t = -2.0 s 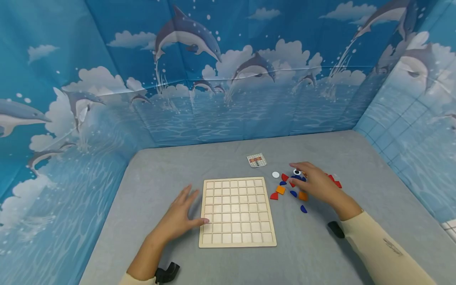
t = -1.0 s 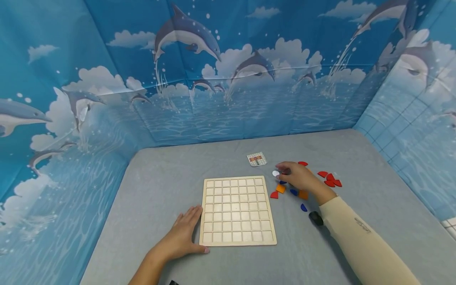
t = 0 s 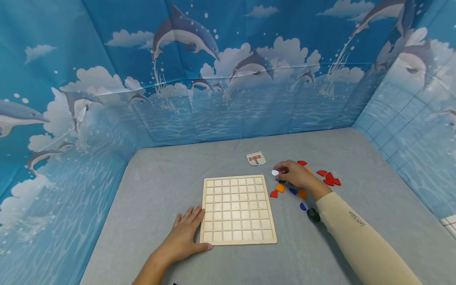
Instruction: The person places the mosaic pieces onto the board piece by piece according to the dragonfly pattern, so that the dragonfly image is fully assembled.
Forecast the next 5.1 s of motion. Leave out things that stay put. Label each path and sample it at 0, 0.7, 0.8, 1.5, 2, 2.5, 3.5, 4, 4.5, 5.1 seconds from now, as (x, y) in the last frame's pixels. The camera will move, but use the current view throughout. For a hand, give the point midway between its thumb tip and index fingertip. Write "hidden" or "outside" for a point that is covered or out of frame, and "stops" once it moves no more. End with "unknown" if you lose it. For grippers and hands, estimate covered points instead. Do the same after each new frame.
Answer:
white eye disc with small pupil: (275, 173) (275, 172) (275, 173) (276, 174) (276, 172) (276, 171) (262, 174) (252, 174) (240, 180) (229, 180)
right hand: (282, 173) (282, 174) (282, 174) (281, 175) (283, 174) (281, 172) (268, 175) (258, 175) (247, 180) (235, 181)

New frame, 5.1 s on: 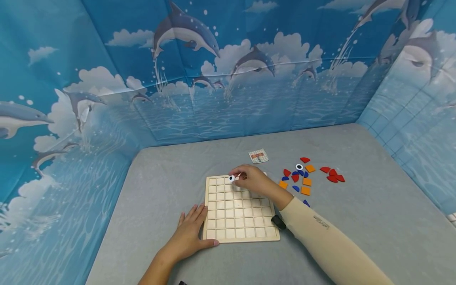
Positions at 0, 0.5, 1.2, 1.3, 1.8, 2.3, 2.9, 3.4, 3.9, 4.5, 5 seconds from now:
white eye disc with small pupil: (232, 178) (228, 181) (228, 186) stops
right hand: (238, 179) (235, 182) (234, 186) (234, 187) (234, 188) (234, 187) (234, 178) (250, 163) (274, 155) (297, 151) (307, 159)

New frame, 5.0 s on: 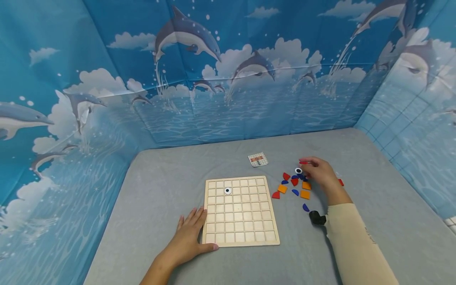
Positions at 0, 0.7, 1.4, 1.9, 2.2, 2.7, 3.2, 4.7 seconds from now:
white eye disc with large pupil: (299, 170) (299, 171) (300, 171) (300, 171) (300, 170) (299, 166) (291, 167) (247, 178)
right hand: (306, 162) (307, 169) (307, 170) (308, 171) (308, 170) (306, 165) (298, 164) (254, 178)

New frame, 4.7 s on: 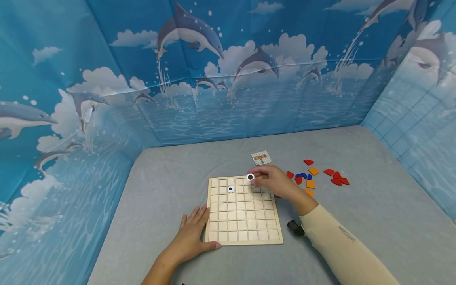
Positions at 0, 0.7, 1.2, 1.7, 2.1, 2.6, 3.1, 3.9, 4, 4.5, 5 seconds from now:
white eye disc with large pupil: (250, 177) (242, 183) (240, 187) stops
right hand: (257, 177) (248, 184) (245, 187) (244, 188) (244, 189) (245, 184) (253, 169) (285, 163) (288, 164) (299, 169) (307, 175)

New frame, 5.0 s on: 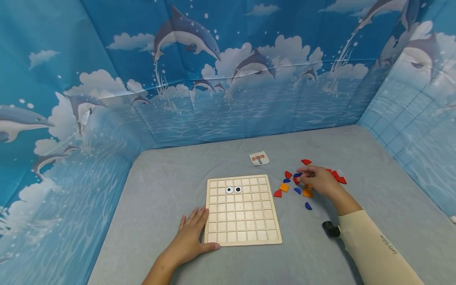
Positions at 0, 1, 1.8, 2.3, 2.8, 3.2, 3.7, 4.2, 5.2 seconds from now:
red quarter-circle tile: (296, 180) (297, 181) (298, 175) (285, 173) (267, 176) (254, 181) (237, 190) (232, 195) (231, 199)
right hand: (304, 175) (304, 182) (303, 179) (291, 175) (274, 175) (259, 180) (245, 188) (241, 192) (239, 196)

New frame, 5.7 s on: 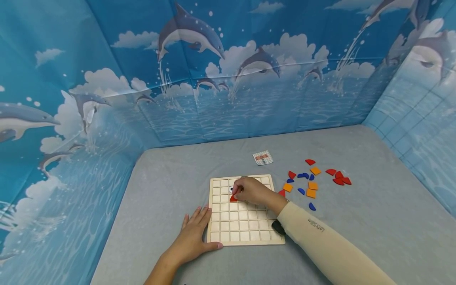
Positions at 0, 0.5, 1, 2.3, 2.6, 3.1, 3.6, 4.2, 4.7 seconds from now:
red quarter-circle tile: (291, 174) (291, 174) (291, 174) (291, 174) (291, 174) (291, 174) (291, 174) (292, 167) (278, 172)
right hand: (241, 196) (240, 197) (242, 186) (293, 166) (298, 168) (299, 173) (299, 175) (298, 169) (286, 174)

